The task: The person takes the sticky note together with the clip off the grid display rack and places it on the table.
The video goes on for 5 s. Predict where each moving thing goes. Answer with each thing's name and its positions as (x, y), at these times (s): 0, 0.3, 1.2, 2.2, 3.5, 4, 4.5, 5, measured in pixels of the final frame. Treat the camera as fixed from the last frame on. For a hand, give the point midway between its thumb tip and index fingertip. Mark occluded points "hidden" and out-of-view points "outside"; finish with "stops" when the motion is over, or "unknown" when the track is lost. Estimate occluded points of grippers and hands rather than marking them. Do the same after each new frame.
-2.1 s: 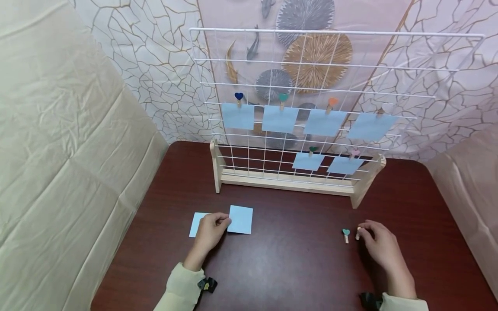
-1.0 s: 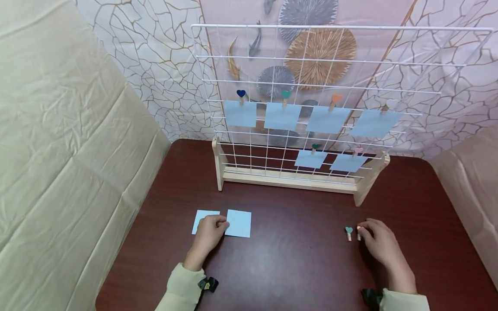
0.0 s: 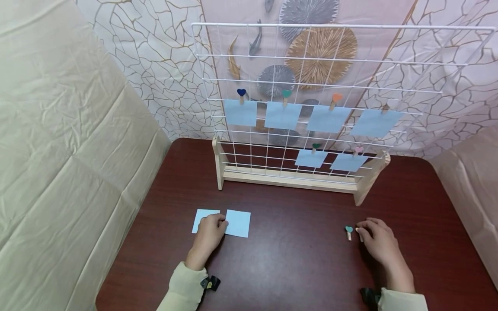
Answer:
left hand: (230, 223) (232, 222) (232, 217) (246, 204) (269, 183) (282, 178) (289, 172) (295, 169)
right hand: (362, 226) (360, 225) (362, 220) (358, 196) (341, 165) (336, 159) (332, 156) (330, 153)

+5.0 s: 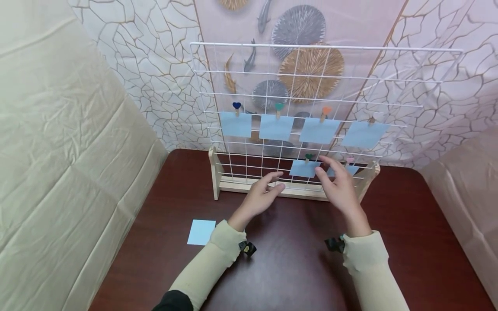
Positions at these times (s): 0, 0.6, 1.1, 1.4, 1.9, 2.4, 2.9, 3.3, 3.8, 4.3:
left hand: (288, 178) (293, 173) (296, 167) (297, 166) (299, 169) stops
right hand: (321, 162) (317, 158) (312, 154) stops

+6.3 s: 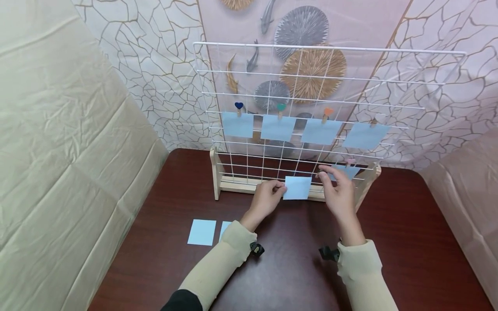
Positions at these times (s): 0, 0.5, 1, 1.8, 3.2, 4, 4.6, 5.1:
light blue sticky note: (297, 187) (293, 192) (287, 196) (281, 209) (269, 223) (264, 232) (263, 237) (262, 238)
dark green heart wooden clip: (318, 175) (323, 185) (329, 193) (343, 211) (361, 231) (364, 238) (364, 243) (364, 244)
left hand: (291, 186) (286, 192) (281, 196) (276, 206) (265, 220) (260, 228) (253, 233) (251, 235)
right hand: (325, 169) (329, 179) (334, 189) (350, 204) (368, 221) (370, 228) (370, 233) (366, 235)

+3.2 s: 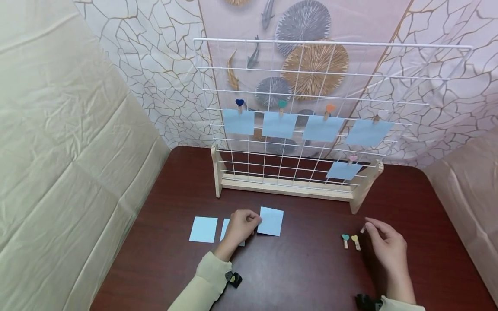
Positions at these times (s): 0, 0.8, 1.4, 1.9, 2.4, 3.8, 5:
light blue sticky note: (271, 221) (264, 230) (262, 234) (263, 237) (263, 237) (271, 238) (271, 238)
dark green heart wooden clip: (363, 229) (366, 236) (366, 241) stops
left hand: (266, 217) (261, 225) (254, 231) (252, 232) (252, 233) (261, 230) (289, 200)
right hand: (370, 219) (373, 226) (372, 231) (368, 233) (366, 232) (372, 223) (368, 190)

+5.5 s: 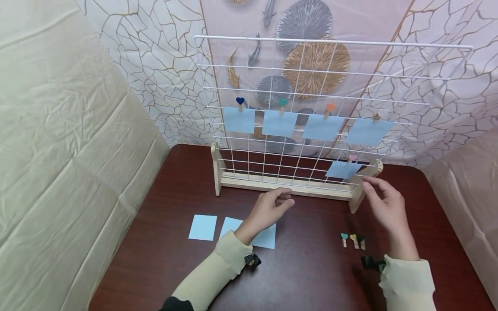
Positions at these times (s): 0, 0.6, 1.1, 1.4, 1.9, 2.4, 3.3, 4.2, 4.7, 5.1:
light blue sticky note: (343, 170) (343, 170) (343, 170) (343, 170) (343, 170) (343, 170) (343, 169) (343, 172) (342, 177) (341, 180)
left hand: (297, 194) (311, 187) (317, 180) (321, 178) (329, 174) (332, 168) (337, 167) (338, 169) (336, 171) (334, 174)
right hand: (368, 180) (367, 169) (365, 165) (363, 162) (360, 159) (358, 157) (355, 155) (355, 156) (357, 159) (360, 161)

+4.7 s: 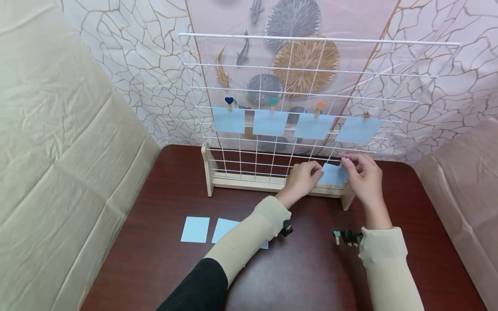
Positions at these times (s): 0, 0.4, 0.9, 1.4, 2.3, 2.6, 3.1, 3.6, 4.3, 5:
light blue sticky note: (334, 175) (333, 179) (324, 186) (314, 196) (301, 217) (296, 222) (290, 231) (287, 236) (287, 238) (287, 240)
pink heart wooden clip: (343, 162) (346, 165) (353, 173) (357, 187) (362, 213) (364, 219) (366, 229) (368, 234) (365, 239) (365, 240)
left hand: (328, 169) (326, 173) (316, 183) (308, 193) (295, 213) (287, 219) (278, 226) (276, 231) stops
right hand: (348, 157) (351, 159) (357, 167) (361, 183) (368, 205) (369, 211) (369, 221) (370, 226) (369, 231) (367, 232)

